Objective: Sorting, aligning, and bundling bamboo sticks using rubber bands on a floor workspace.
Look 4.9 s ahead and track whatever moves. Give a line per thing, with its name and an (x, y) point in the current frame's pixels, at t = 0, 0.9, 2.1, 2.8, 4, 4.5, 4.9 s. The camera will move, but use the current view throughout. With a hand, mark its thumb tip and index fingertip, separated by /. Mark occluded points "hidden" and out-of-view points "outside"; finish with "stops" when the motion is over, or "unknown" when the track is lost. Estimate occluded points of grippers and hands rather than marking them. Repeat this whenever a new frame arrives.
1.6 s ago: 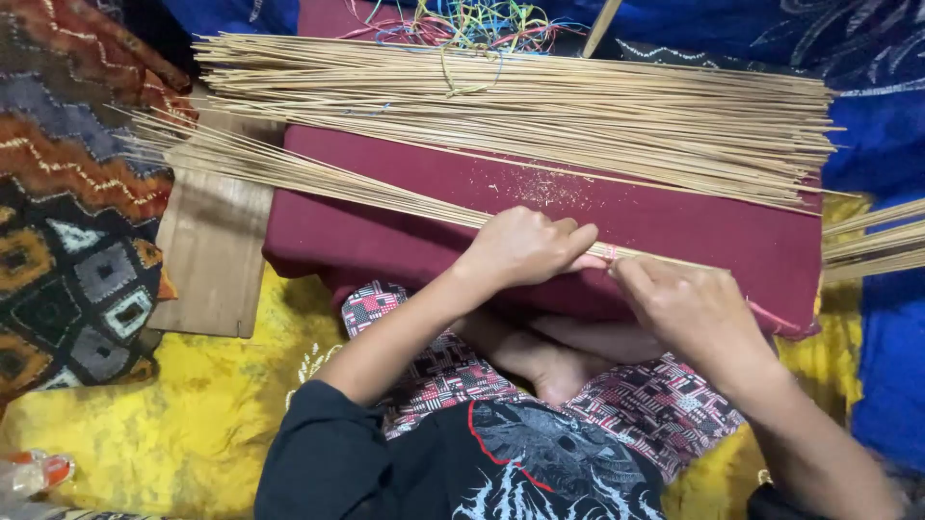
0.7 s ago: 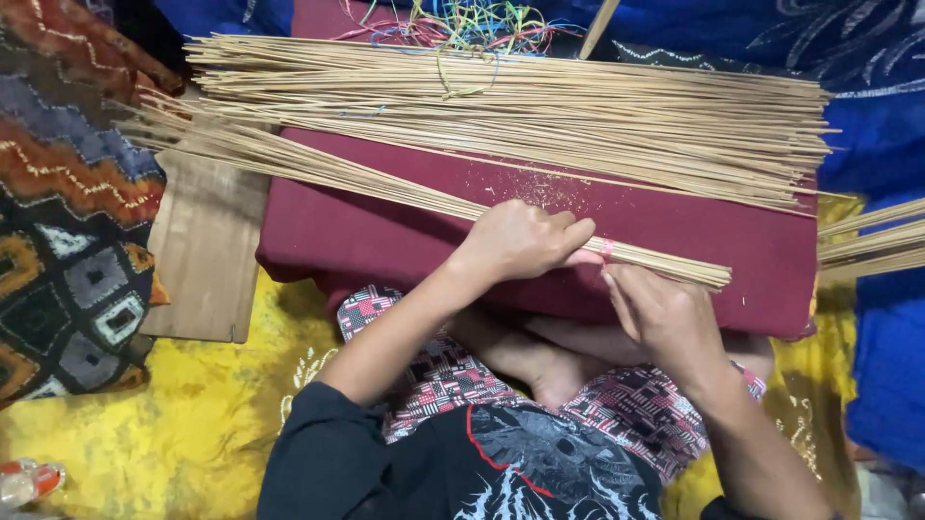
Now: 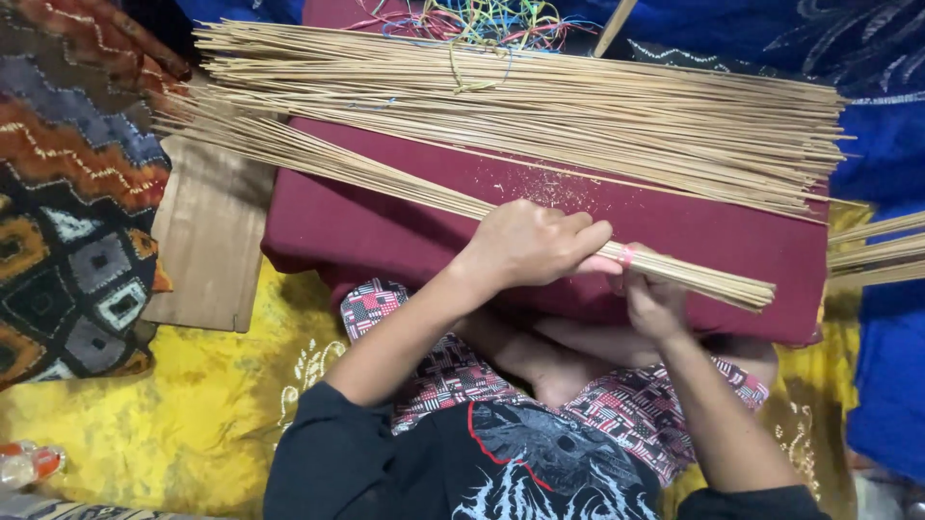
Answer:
bamboo stick bundle with pink tie: (460, 204) (403, 183) (391, 155) (404, 164) (387, 174) stops
left hand: (610, 270)/(585, 235) (580, 257)/(565, 237) (581, 263)/(588, 262) (580, 260)/(588, 257) (587, 257)/(594, 251) (590, 254)/(588, 250) (587, 257)/(584, 262)
right hand: (620, 259)/(608, 281) (606, 261)/(612, 260) (600, 249)/(602, 258) (599, 254)/(596, 254) (599, 242)/(591, 246) (602, 261)/(602, 227) (593, 274)/(604, 260)

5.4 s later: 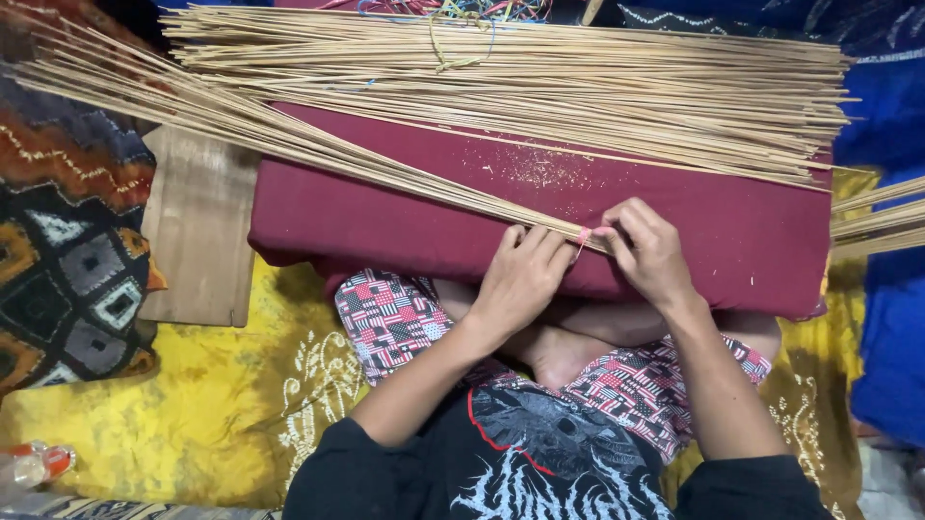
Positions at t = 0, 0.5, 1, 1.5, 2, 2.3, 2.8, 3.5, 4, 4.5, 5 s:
bamboo stick bundle with pink tie: (361, 163) (360, 174) (367, 176) (381, 150) (372, 142) (369, 144) (367, 137) (365, 138) (360, 139) stops
left hand: (572, 254)/(570, 255) (573, 259)/(569, 260) (576, 249)/(574, 252) (603, 217)/(607, 220) (588, 217)/(590, 217) (574, 219)/(583, 220) (581, 243)/(585, 237) (583, 236)/(586, 231) (572, 236)/(577, 237) stops
right hand: (597, 228)/(606, 230) (597, 220)/(609, 218) (612, 229)/(609, 226) (579, 231)/(585, 246) (592, 244)/(600, 245) (597, 230)/(597, 236) (601, 225)/(593, 226) (595, 224)/(595, 223) (583, 222)/(585, 226) (582, 231)/(579, 228) (581, 232)/(579, 227)

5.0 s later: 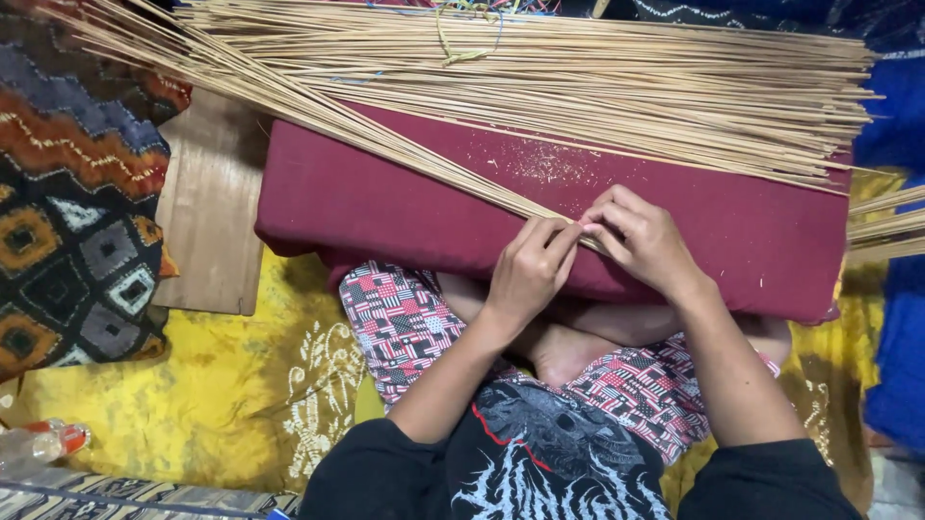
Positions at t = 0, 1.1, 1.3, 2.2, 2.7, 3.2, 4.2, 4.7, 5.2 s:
bamboo stick bundle with pink tie: (364, 133) (369, 134) (369, 133) (366, 142) (356, 105) (746, 29) (855, 68) outside outside
left hand: (575, 233)/(581, 232) (574, 231)/(571, 231) (578, 234)/(569, 234) (549, 238)/(546, 225) (511, 216)/(516, 222) (741, 152)/(763, 129) (762, 158)/(782, 160) outside outside
right hand: (590, 228)/(588, 224) (587, 233)/(589, 229) (586, 228)/(591, 226) (601, 235)/(600, 203) (599, 235)/(602, 219) (601, 208)/(600, 198) (683, 193)/(669, 134) outside outside

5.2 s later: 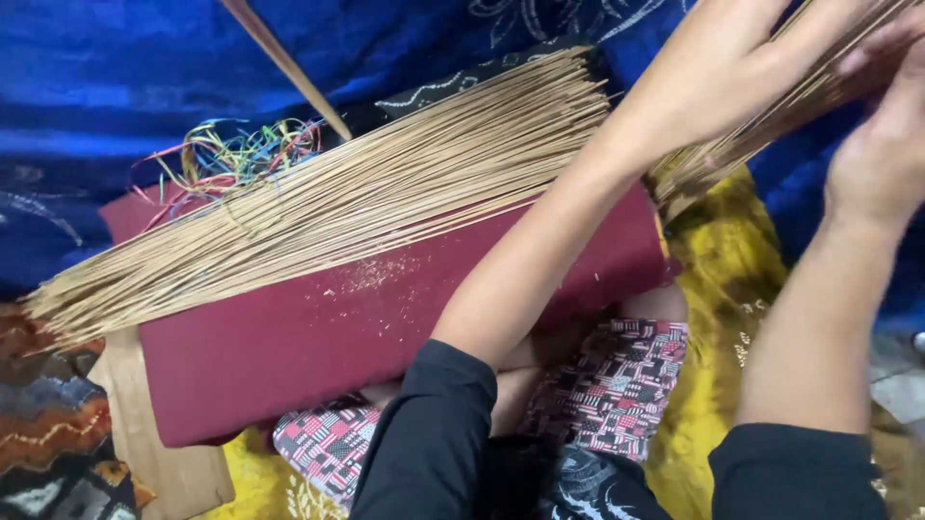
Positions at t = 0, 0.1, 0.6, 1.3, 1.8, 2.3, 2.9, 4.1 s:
bamboo stick bundle with pink tie: (809, 65) (872, 27) outside outside outside outside (818, 16) (542, 291)
bunch of bamboo bundles with blue tie: (752, 137) (752, 137) (842, 1) (796, 1) outside (826, 9) (832, 25) (528, 291)
left hand: (852, 13)/outside outside/(916, 9) (797, 22)/outside (741, 92)/(741, 32) (825, 34)/outside (757, 44)/(768, 9) (700, 77)/(726, 29) (325, 261)/(322, 236)
right hand: outside/(923, 8) (912, 78)/(885, 68) (708, 100)/(747, 59) (668, 119)/(718, 74) (782, 47)/(797, 21) (758, 69)/(789, 42) (726, 95)/(752, 82) (505, 204)/(503, 191)

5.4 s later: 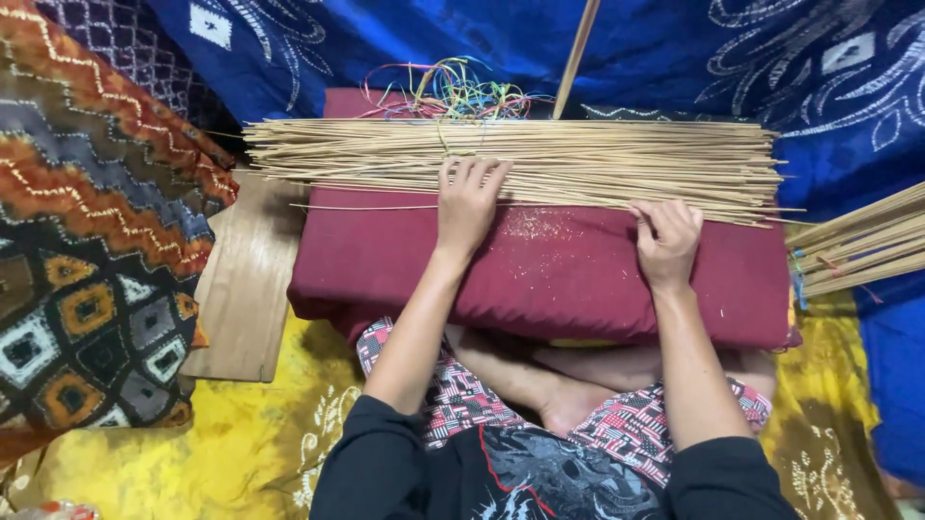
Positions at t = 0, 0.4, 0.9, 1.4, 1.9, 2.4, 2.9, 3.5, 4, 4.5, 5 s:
single curved bamboo stick: (546, 204) (546, 204) (546, 204) (546, 204) (546, 204) (546, 204) (546, 204) (546, 204) (546, 204) (564, 220) (591, 165)
single thin bamboo stick: hidden (394, 192) (421, 212) (439, 213) (453, 212) (470, 213) (467, 216) (481, 218) (506, 215) (469, 217) (481, 214)
left hand: (510, 180)/(516, 170) (535, 223)/(538, 218) (536, 224)/(531, 224) (537, 223)/(532, 223) (522, 215)/(520, 215) (535, 221)/(534, 220) (538, 221)/(535, 219) (540, 223)/(536, 221) (541, 219)/(537, 219) (536, 217)/(532, 217) (526, 212)/(525, 213)
right hand: (629, 207)/(627, 207) (589, 234)/(588, 233) (596, 221)/(602, 226) (590, 225)/(590, 226) (609, 213)/(612, 217) (595, 223)/(602, 224) (595, 220)/(599, 219) (591, 221)/(594, 216) (597, 221)/(599, 218) (601, 212)/(607, 209) (625, 220)/(636, 210)

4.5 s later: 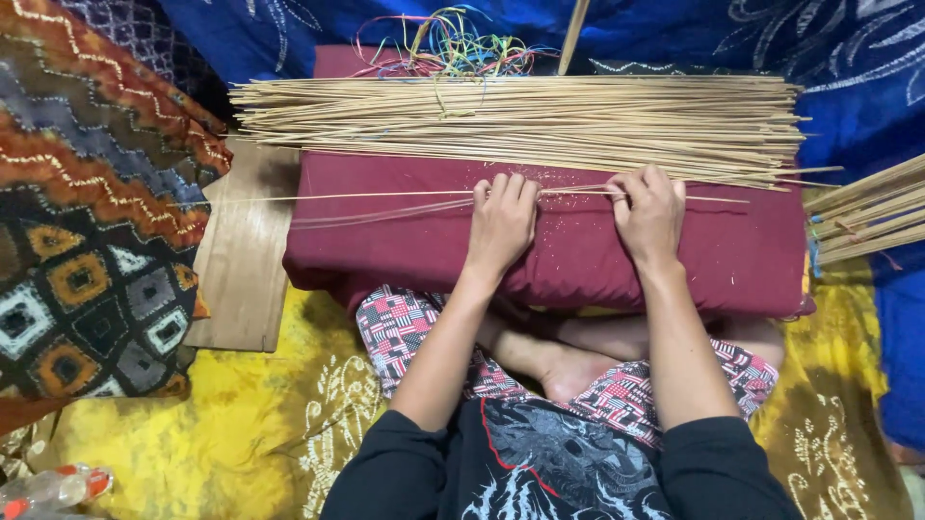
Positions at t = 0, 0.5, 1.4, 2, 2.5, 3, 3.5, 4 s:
single curved bamboo stick: (564, 189) (594, 127) stops
single thin bamboo stick: (470, 192) (481, 188) (494, 182) (466, 173) (515, 168) (533, 165) (549, 166) (572, 183)
left hand: (538, 191)/(535, 191) (529, 186)/(527, 186) (523, 188)/(520, 181) (497, 176)/(496, 175) (492, 170)/(490, 169) (483, 167)/(484, 167) (490, 172)/(491, 171) (506, 174)/(504, 173)
right hand: (609, 185)/(615, 182) (634, 193)/(646, 183) (664, 192)/(669, 194) (662, 192)/(666, 195) (631, 174)/(633, 177) (655, 172)/(655, 179) (642, 176)/(645, 179) (628, 186)/(626, 185)

